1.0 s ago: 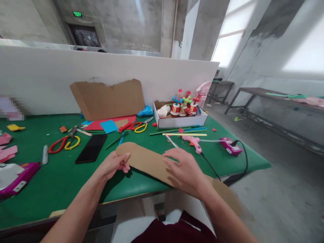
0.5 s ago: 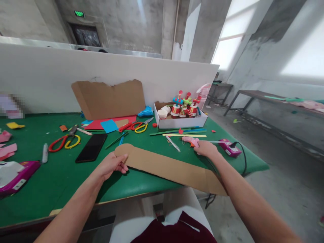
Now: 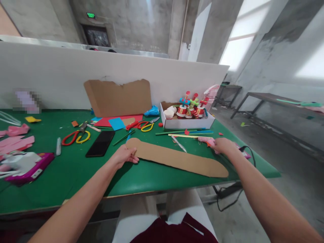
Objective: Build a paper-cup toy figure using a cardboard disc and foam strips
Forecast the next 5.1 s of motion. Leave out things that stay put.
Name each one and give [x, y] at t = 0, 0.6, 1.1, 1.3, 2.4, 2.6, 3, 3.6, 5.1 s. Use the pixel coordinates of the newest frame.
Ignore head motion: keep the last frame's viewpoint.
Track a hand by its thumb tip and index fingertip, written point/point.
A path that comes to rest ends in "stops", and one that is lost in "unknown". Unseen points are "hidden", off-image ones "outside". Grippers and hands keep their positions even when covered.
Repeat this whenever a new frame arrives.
long rounded cardboard strip: [175, 159] [187, 157] [188, 158] [185, 157] [185, 154] stops
red and white paper cup: hidden hidden hidden hidden [169, 112] [170, 112] [171, 108] [149, 131] [152, 143]
left hand: [140, 149]/[139, 148] [128, 143]/[134, 140] [144, 155]/[146, 157] [147, 154]/[147, 155] [149, 145]/[146, 150] [149, 145]/[146, 150] [148, 144]/[145, 150] [138, 131]/[138, 124] [139, 140]/[143, 138]
right hand: [209, 144]/[214, 146] [150, 156]/[146, 151] [156, 158]/[157, 149] [155, 158]/[155, 150] [171, 114]/[171, 117] [171, 112]/[171, 115] [172, 109]/[172, 111] [156, 130]/[158, 133] [151, 147]/[152, 137]

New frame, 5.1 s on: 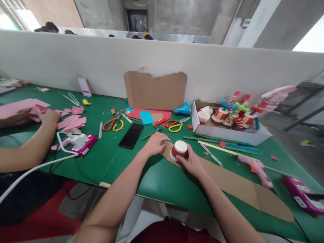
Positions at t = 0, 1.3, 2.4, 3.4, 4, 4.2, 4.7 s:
white pen: [212, 155] [212, 155] [212, 155] [212, 151] [200, 149] stops
left hand: [166, 143]/[170, 142] [172, 149]/[183, 151] [171, 148]/[181, 153] stops
right hand: [177, 155]/[179, 144] [177, 157]/[179, 145] [207, 148]/[206, 147] [203, 145]/[204, 148] [192, 147]/[191, 151] [191, 147]/[190, 153] [191, 147]/[191, 156]

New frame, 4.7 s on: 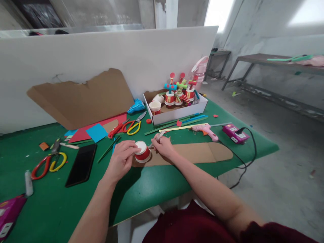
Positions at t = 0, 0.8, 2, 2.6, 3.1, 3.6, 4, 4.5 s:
white pen: [158, 138] [162, 144] [169, 134] [141, 142] [142, 133] [110, 129] [113, 137] [122, 132]
left hand: [132, 151]/[141, 151] [133, 151]/[141, 151] [133, 151]/[141, 151] [132, 152]/[143, 150] [139, 138]/[147, 139] [121, 127]/[126, 125] [119, 129]/[120, 133] [127, 124]/[125, 130]
right hand: [152, 139]/[155, 147] [154, 146]/[157, 154] [159, 130]/[156, 132] [141, 144]/[141, 134] [142, 144]/[140, 134] [140, 144]/[141, 126] [139, 143]/[142, 136] [139, 145]/[142, 138]

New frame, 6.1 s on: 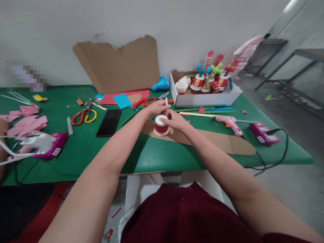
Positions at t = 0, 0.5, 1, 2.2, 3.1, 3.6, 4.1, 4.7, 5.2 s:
white pen: [167, 106] [162, 107] [155, 108] [143, 120] [145, 129] [148, 137] [153, 142] [156, 146] [162, 148]
left hand: [173, 107]/[168, 109] [166, 106]/[163, 109] [159, 105]/[156, 109] [145, 116]/[145, 119] [150, 125]/[149, 132] [152, 133]/[153, 138] [156, 138]/[156, 142] [159, 142]/[160, 146] [165, 144]/[164, 149]

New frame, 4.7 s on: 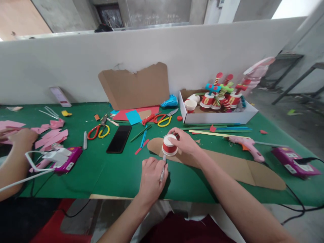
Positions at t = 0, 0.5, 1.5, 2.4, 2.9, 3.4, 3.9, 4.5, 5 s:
white pen: [163, 169] [169, 172] [173, 170] [155, 168] [156, 161] [154, 162] [166, 172] [173, 170] [165, 172]
left hand: [166, 165]/[167, 169] [172, 168]/[171, 173] [176, 167]/[174, 173] [160, 165]/[161, 166] [160, 159]/[161, 159] [158, 158]/[160, 160] [169, 168]/[171, 170] [177, 167]/[176, 171] [169, 167]/[169, 171]

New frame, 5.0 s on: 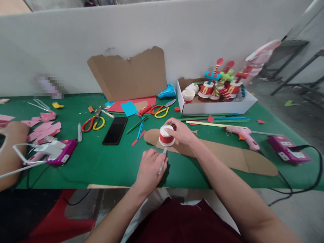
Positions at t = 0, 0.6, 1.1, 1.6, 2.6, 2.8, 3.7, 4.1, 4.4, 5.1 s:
red and white paper cup: [167, 136] [167, 134] [165, 129] [183, 98] [202, 75] [196, 82] [189, 90] stops
white pen: [163, 162] [133, 104] [149, 112] [153, 113] [152, 114] [154, 115] [156, 116] [154, 114] [159, 106] [171, 112]
left hand: [166, 157]/[166, 161] [137, 100]/[142, 101] [149, 114]/[154, 108] [156, 117]/[158, 110] [154, 118]/[157, 111] [155, 118]/[158, 113] [156, 119]/[160, 114] [155, 120]/[160, 110] [158, 124]/[164, 108] [149, 122]/[154, 105]
right hand: [167, 130]/[166, 126] [168, 128]/[165, 125] [167, 136]/[163, 121] [190, 105]/[193, 103] [196, 86]/[207, 79] [192, 91]/[200, 84] [194, 87]/[191, 83] [172, 97]/[170, 101] [152, 118]/[156, 124] [169, 117]/[171, 112]

